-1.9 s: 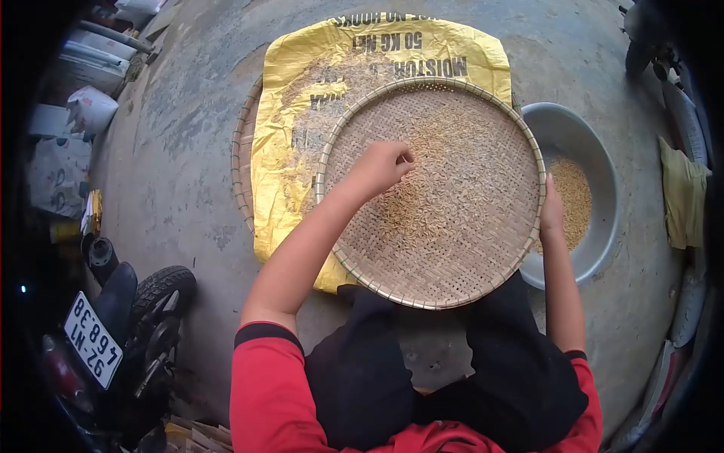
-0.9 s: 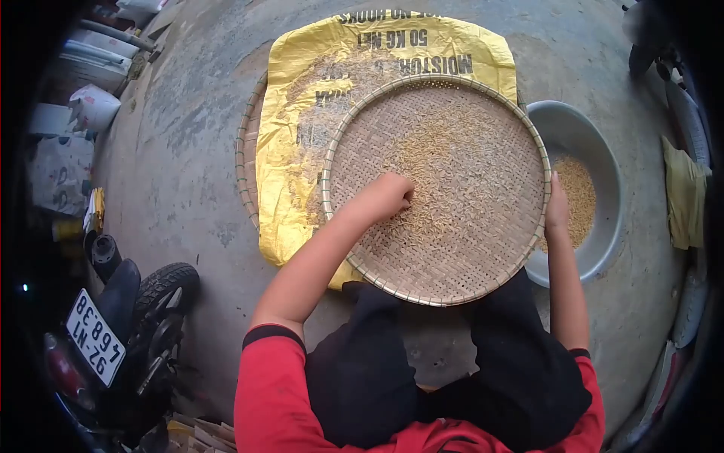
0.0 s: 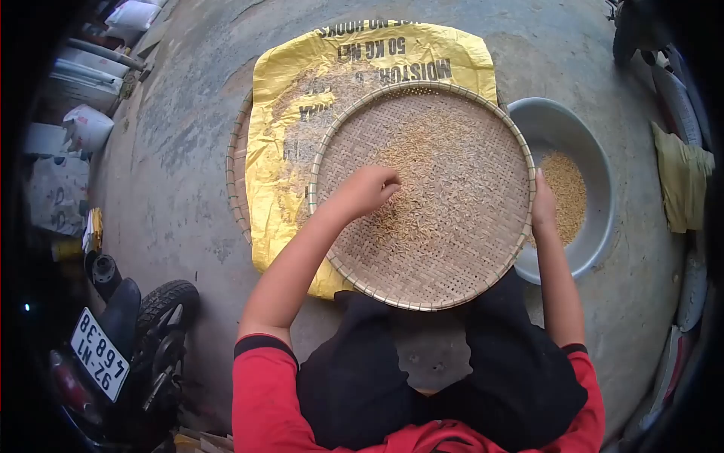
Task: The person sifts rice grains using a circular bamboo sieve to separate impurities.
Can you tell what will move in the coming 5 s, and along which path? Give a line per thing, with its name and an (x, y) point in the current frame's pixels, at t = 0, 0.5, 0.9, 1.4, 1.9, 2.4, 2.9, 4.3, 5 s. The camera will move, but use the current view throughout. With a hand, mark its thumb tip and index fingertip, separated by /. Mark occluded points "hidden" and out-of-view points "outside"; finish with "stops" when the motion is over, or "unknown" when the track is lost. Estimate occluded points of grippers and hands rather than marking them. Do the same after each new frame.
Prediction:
left hand: (402, 189)/(401, 182) (389, 214)/(382, 204) (385, 213)/(382, 207) (534, 170)/(542, 158) (399, 220)/(398, 208) (403, 220)/(401, 212) (401, 217)/(399, 213) (385, 194)/(383, 183) (383, 197)/(384, 192)

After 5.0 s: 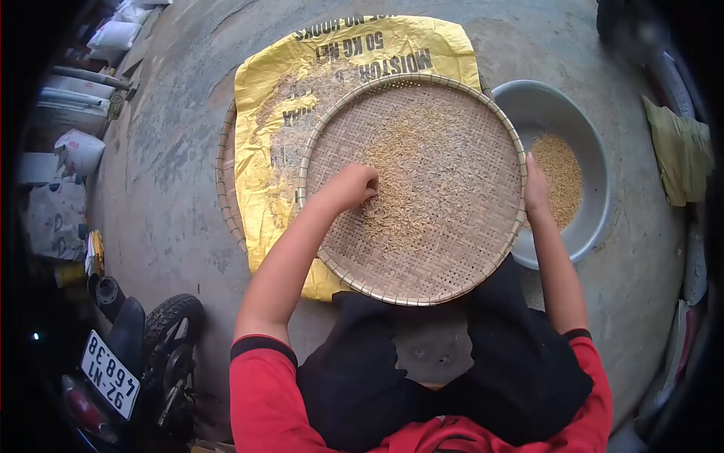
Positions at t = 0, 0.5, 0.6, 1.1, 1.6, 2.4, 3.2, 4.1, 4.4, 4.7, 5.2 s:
left hand: (372, 194)/(372, 189) (472, 140)/(474, 139) (530, 119)/(533, 116) (384, 180)/(378, 174) (386, 189)/(381, 185) (389, 181)/(389, 176) (325, 162)/(317, 151) (315, 170)/(304, 151) stops
right hand: (529, 152)/(514, 164) (528, 155)/(512, 167) (529, 153)/(511, 166) (529, 154)/(513, 165) (529, 153)/(513, 164) (529, 154)/(514, 165) (529, 153)/(513, 165) (397, 164)/(395, 153) (386, 199)/(386, 188) (387, 205)/(388, 197) (387, 204)/(390, 199)

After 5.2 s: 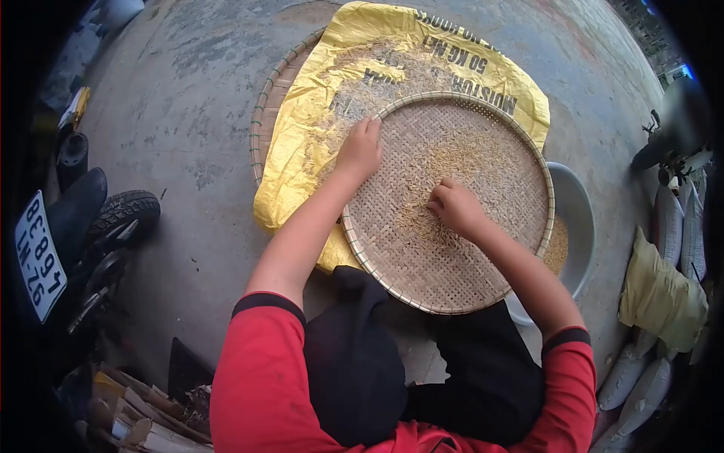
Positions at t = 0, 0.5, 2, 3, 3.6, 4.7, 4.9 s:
right hand: (431, 206)/(435, 202) (566, 206)/(571, 204) (493, 198)/(498, 195) (479, 237)/(479, 220) (467, 233)/(470, 227) (533, 227)/(535, 227) (556, 245)/(554, 247)

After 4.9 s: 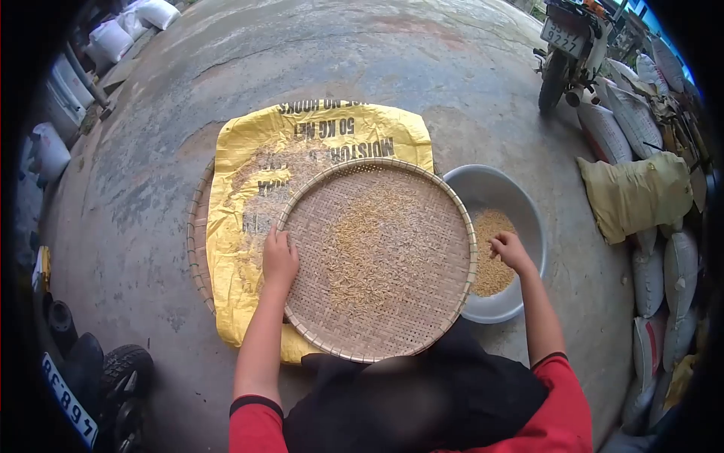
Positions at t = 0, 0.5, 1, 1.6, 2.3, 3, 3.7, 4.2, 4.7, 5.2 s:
left hand: (291, 244)/(283, 232) (292, 244)/(285, 230) (291, 245)/(284, 231) (392, 265)/(381, 238) (301, 258)/(297, 254) (316, 258)/(317, 256) (285, 260)/(282, 253) (296, 271)/(292, 266) stops
right hand: (488, 240)/(488, 243) (394, 249)/(397, 222) (364, 312)/(346, 300) (437, 239)/(436, 226) (451, 234)/(459, 214) (452, 235)/(457, 219) stops

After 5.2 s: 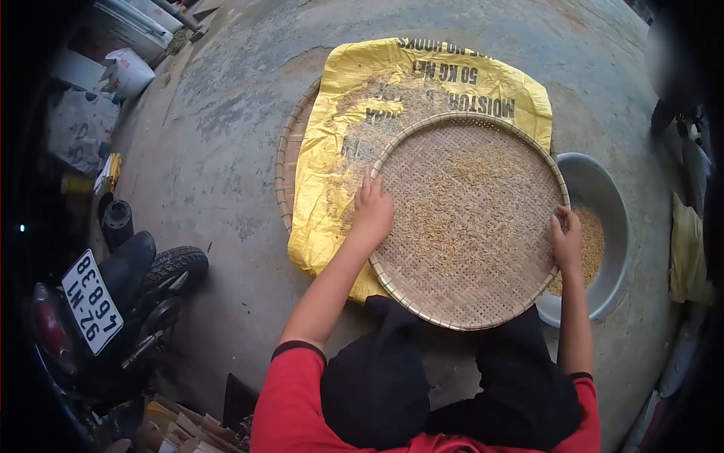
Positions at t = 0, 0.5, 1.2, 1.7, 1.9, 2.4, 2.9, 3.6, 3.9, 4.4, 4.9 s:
left hand: (392, 210)/(388, 205) (523, 213)/(529, 190) (416, 206)/(408, 202) (489, 199)/(492, 175) (414, 204)/(412, 196) (412, 212)/(405, 209) (406, 209)/(405, 206) (420, 195)/(422, 183) (389, 209)/(390, 201) (391, 217)/(391, 212) (386, 215)/(387, 210)

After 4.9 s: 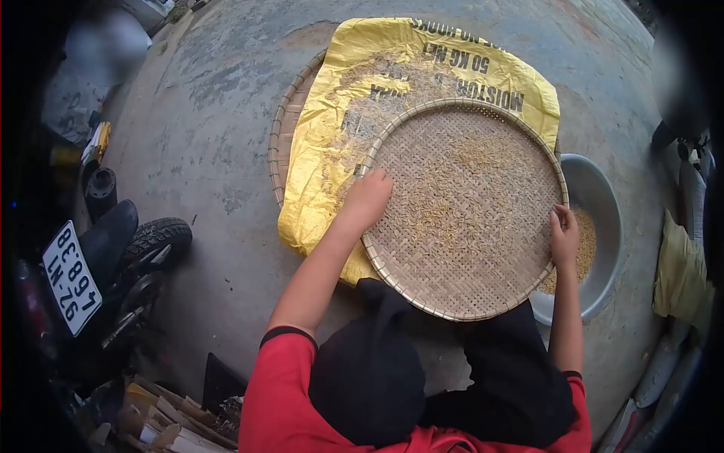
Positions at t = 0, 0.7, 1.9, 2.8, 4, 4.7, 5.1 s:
left hand: (385, 195)/(386, 190) (389, 193)/(386, 190) (553, 225)/(552, 201) (385, 172)/(377, 149) (382, 175)/(380, 158) unknown
right hand: (553, 215)/(556, 207) (553, 214)/(556, 208) (554, 215)/(557, 208) (511, 188)/(511, 181) (503, 182)/(503, 180) stops

